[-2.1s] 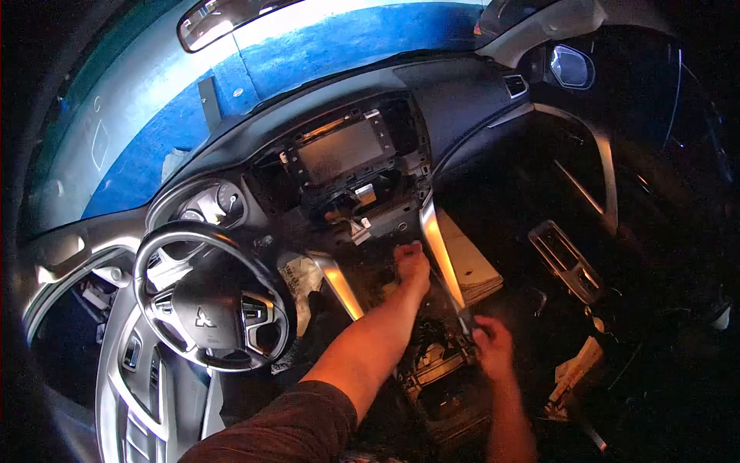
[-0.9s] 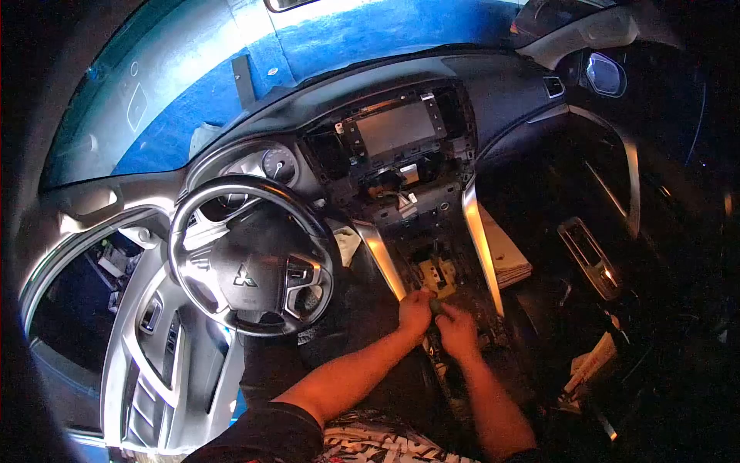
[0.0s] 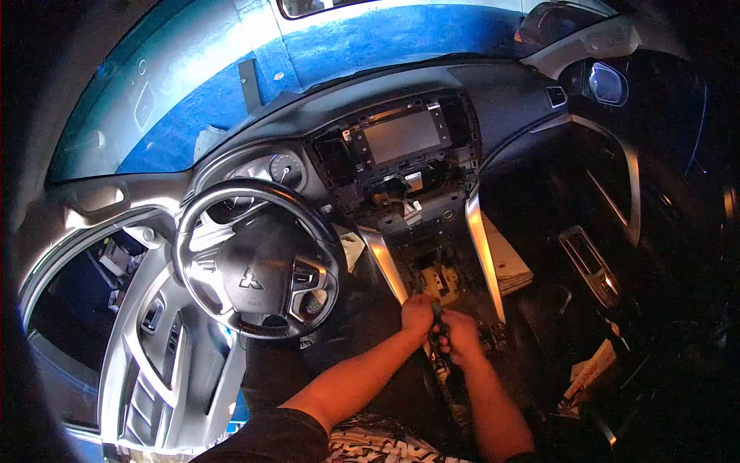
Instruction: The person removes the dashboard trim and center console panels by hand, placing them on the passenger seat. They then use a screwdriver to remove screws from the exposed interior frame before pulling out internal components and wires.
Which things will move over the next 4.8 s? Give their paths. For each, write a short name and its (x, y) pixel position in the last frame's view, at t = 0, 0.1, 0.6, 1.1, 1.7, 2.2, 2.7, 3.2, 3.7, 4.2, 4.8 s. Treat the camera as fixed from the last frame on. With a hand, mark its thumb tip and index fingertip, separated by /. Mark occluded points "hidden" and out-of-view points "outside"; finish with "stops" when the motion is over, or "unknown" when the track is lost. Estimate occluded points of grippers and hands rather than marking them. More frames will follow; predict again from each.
long screwdriver with dark handle: (438, 315) (439, 316) (437, 317) (440, 323) (439, 322) (438, 318) (433, 311) (430, 293) (431, 292) (421, 293) (422, 294)
left hand: (426, 292)/(433, 298) (429, 293)/(434, 296) (424, 287)/(432, 296) (430, 287)/(427, 297) (428, 289)/(432, 295) (425, 291)/(429, 298) (404, 258)/(402, 257) (404, 250)/(400, 248) stops
right hand: (444, 317)/(441, 310) (447, 315)/(439, 310) (436, 326)/(449, 313) (450, 327)/(448, 324) (438, 333)/(454, 311) (448, 323)/(460, 306) (438, 328)/(444, 317) (435, 300)/(438, 312) (435, 298)/(434, 304) (424, 300)/(428, 302) (421, 297)/(429, 301)

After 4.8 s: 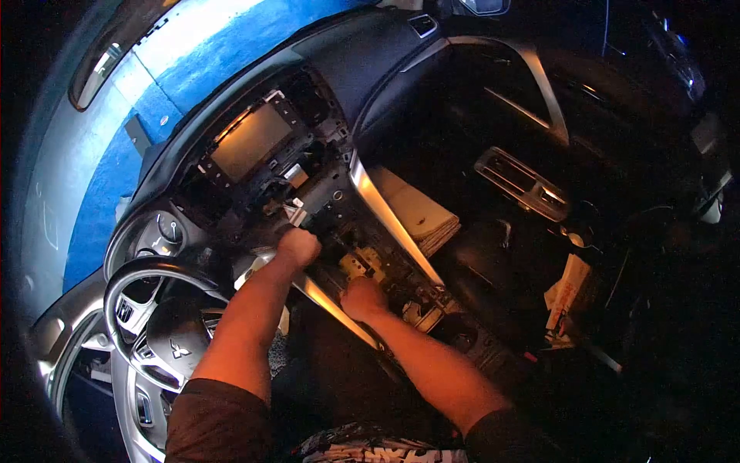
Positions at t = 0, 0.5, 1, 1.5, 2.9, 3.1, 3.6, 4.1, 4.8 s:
long screwdriver with dark handle: (342, 289) (344, 287) (355, 287) (484, 277) (519, 288) (538, 268) (537, 264) (523, 259) (454, 318)
black manual folder: hidden hidden hidden hidden (513, 266) (513, 266) (513, 266) (505, 266) (497, 280)
left hand: (308, 252)/(306, 252) (311, 253)/(309, 252) (312, 252)/(308, 250) (341, 250)/(341, 246) (453, 278)/(455, 275) (465, 275)/(468, 273) (478, 283)/(480, 275) (481, 253)/(475, 255) (448, 216)/(452, 215)
right hand: (342, 293)/(354, 292) (345, 291)/(360, 294) (358, 291)/(370, 293) (489, 293)/(495, 284) (523, 302)/(527, 298) (537, 286)/(544, 277) (528, 282)/(540, 270) (528, 284)/(535, 277) (479, 330)/(481, 319)

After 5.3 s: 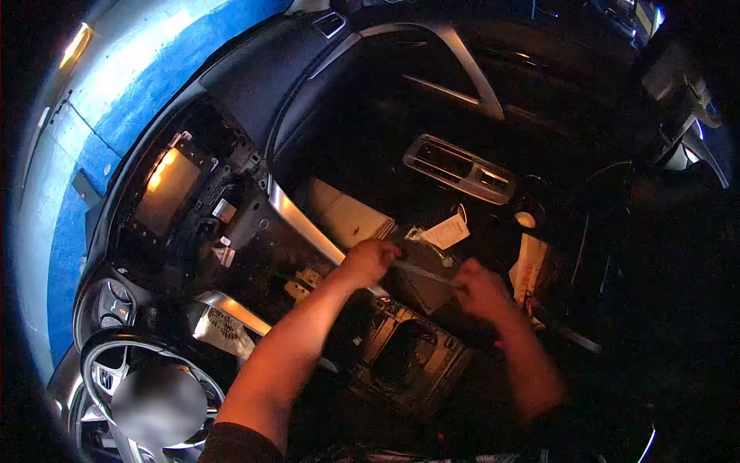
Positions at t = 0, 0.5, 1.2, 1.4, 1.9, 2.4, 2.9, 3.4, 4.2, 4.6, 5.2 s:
long screwdriver with dark handle: (439, 279) (422, 232) (494, 236) (499, 246) (476, 239) (483, 241) (501, 232) (356, 351) (295, 433) (295, 452) (300, 438)
black manual folder: (430, 275) (414, 260) (432, 271) (437, 268) (435, 265) (438, 254) stops
white paper tag: (446, 231) (442, 235) (497, 255) (498, 266) hidden hidden hidden hidden (495, 303) stops
left hand: (394, 258)/(397, 252) (413, 298)/(414, 287) (424, 298)/(420, 293) (412, 280)/(418, 274) (417, 275)/(424, 263) (414, 258)/(430, 246) (302, 319)/(307, 309) (319, 356)/(323, 336) outside/(267, 452) outside outside/(273, 457)
right hand: (459, 293)/(456, 280) (434, 255)/(440, 235) (489, 267)/(499, 255) (491, 271)/(507, 261) (466, 256)/(477, 253) (469, 245)/(479, 244) (493, 244)/(494, 238) (386, 370)/(362, 350) (284, 431)/(286, 432) (331, 398)/(331, 404) (333, 382)/(333, 391)

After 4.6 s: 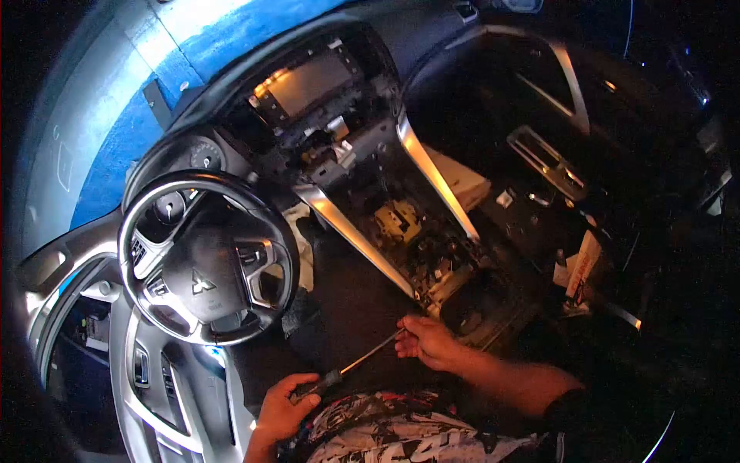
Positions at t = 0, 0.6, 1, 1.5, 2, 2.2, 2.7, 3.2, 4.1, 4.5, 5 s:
long screwdriver with dark handle: (348, 368) (359, 354) (360, 351) (362, 353) (360, 348) (360, 349) (358, 349) (355, 346) (355, 347) (338, 339) (422, 215)
left hand: (318, 400)/(312, 376) (325, 388)/(322, 369) (325, 383)/(320, 365) (331, 383)/(326, 368) (317, 384)/(308, 363) (317, 385)/(303, 358) (318, 387)/(308, 359) (316, 376)/(300, 347) (316, 369)/(311, 358) (284, 366)/(281, 353) (423, 168)/(397, 140)
right hand: (406, 318)/(399, 326) (409, 304)/(403, 317) (412, 305)/(405, 314) (413, 306)/(404, 314) (410, 308)/(403, 313) (410, 309)/(406, 315) (406, 311)/(405, 320) (429, 303)/(425, 295) (429, 303)/(428, 296) (426, 297)/(423, 289) (511, 215)/(513, 202)

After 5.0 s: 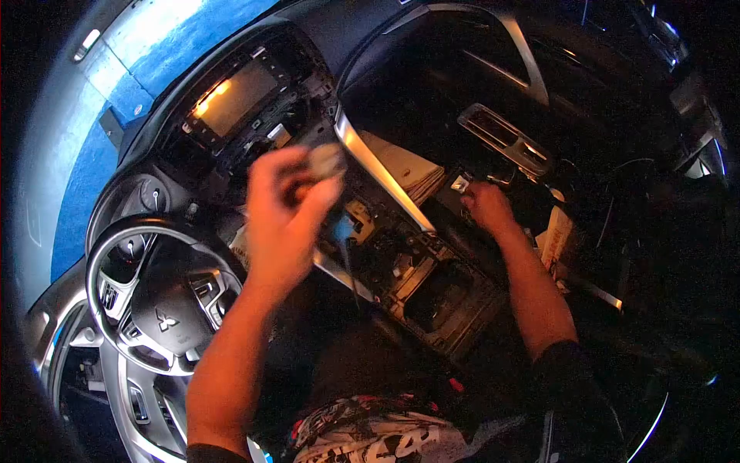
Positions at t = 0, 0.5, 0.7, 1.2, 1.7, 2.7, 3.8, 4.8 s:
long screwdriver with dark handle: (341, 235) (503, 165) (495, 169) (486, 175) (484, 176) (480, 174) (476, 173) (541, 204)
left hand: (332, 185)/(305, 156) (486, 184)/(480, 174) (459, 221)/(458, 220) (450, 225)/(448, 226) (449, 226)/(446, 226) (453, 226)/(449, 225) (453, 233)/(443, 229) (462, 210)/(454, 207)
right hand: (467, 202)/(468, 188) (518, 136)/(545, 113) (508, 142)/(533, 117) (494, 153)/(520, 129) (493, 150)/(520, 126) (491, 138)/(504, 122) (459, 185)/(461, 186) (539, 220)/(539, 221)

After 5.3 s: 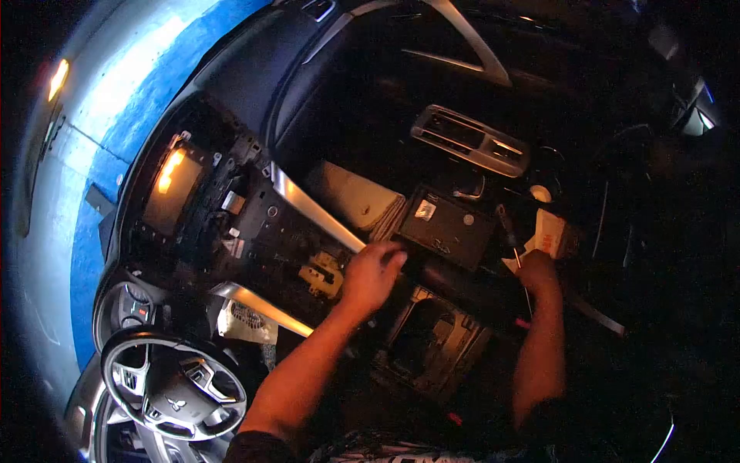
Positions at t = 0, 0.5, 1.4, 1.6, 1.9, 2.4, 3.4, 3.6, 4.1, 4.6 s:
silver and black console side trim: (320, 218) (318, 220) (403, 169) (516, 162) (546, 165) (497, 145) (506, 170) (520, 207) (509, 210) (539, 212)
left hand: (401, 258)/(394, 249) (330, 359)/(329, 351) (321, 358)/(321, 350) stops
right hand: (515, 270)/(527, 260) (343, 265)/(340, 223) (439, 233)/(445, 192) (519, 208)/(539, 175) (535, 200)/(556, 176) (525, 181)/(527, 149) (534, 222)/(543, 202) (528, 251)/(543, 235) (505, 255)/(533, 240) (521, 250)/(536, 214)

